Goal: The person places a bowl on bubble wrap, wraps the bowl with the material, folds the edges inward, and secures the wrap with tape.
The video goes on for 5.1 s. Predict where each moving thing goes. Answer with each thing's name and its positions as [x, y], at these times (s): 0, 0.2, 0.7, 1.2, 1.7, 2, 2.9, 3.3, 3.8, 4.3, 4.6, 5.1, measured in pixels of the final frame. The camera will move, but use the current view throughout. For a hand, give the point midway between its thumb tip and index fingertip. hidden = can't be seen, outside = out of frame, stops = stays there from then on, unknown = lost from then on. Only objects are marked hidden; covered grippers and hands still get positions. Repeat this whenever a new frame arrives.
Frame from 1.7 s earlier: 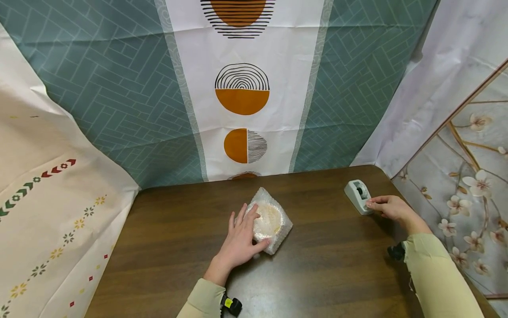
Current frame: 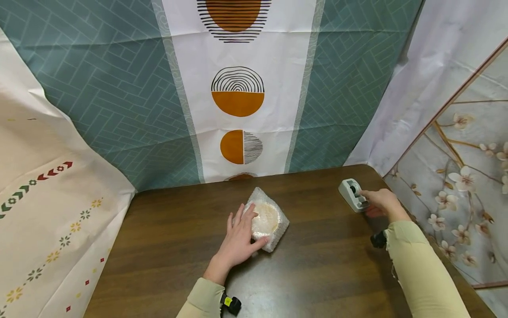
white tape dispenser: [352, 194] [353, 195] [353, 194] [353, 193] [353, 192] [353, 192] [347, 190] [346, 188] stops

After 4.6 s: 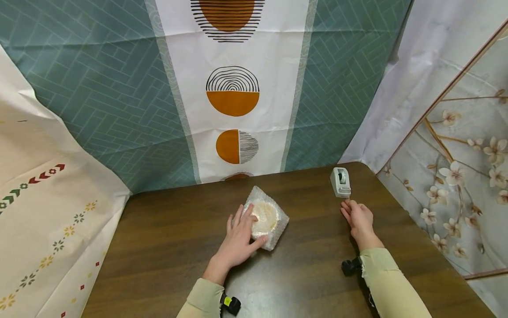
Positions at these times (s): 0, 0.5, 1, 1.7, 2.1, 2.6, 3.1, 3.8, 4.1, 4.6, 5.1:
piece of clear tape: [346, 199] [347, 200] [348, 200] [348, 196] [347, 198] [346, 201] [355, 201] [315, 206] [290, 209] [269, 216] [268, 217]
left hand: [259, 230] [260, 230] [261, 231] [262, 230] [262, 231] [263, 231] [264, 232] [267, 230] [267, 229] [267, 224] [270, 231]
right hand: [348, 203] [347, 206] [347, 207] [349, 202] [348, 208] [348, 210] [354, 205] [328, 207] [299, 208] [274, 216] [274, 217]

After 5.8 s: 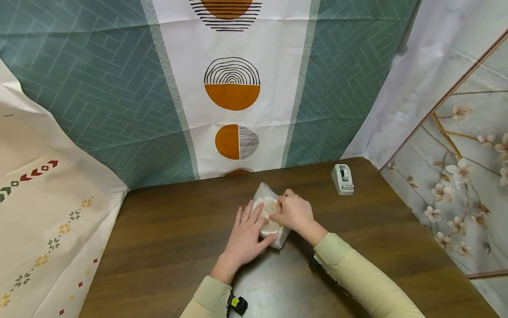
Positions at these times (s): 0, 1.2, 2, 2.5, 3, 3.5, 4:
right hand: [274, 216] [276, 212] [278, 209] [281, 206] [285, 207] [300, 209] [299, 210]

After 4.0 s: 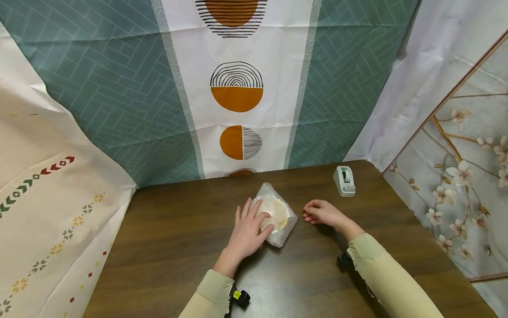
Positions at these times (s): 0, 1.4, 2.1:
right hand: [300, 210] [279, 207] [279, 206]

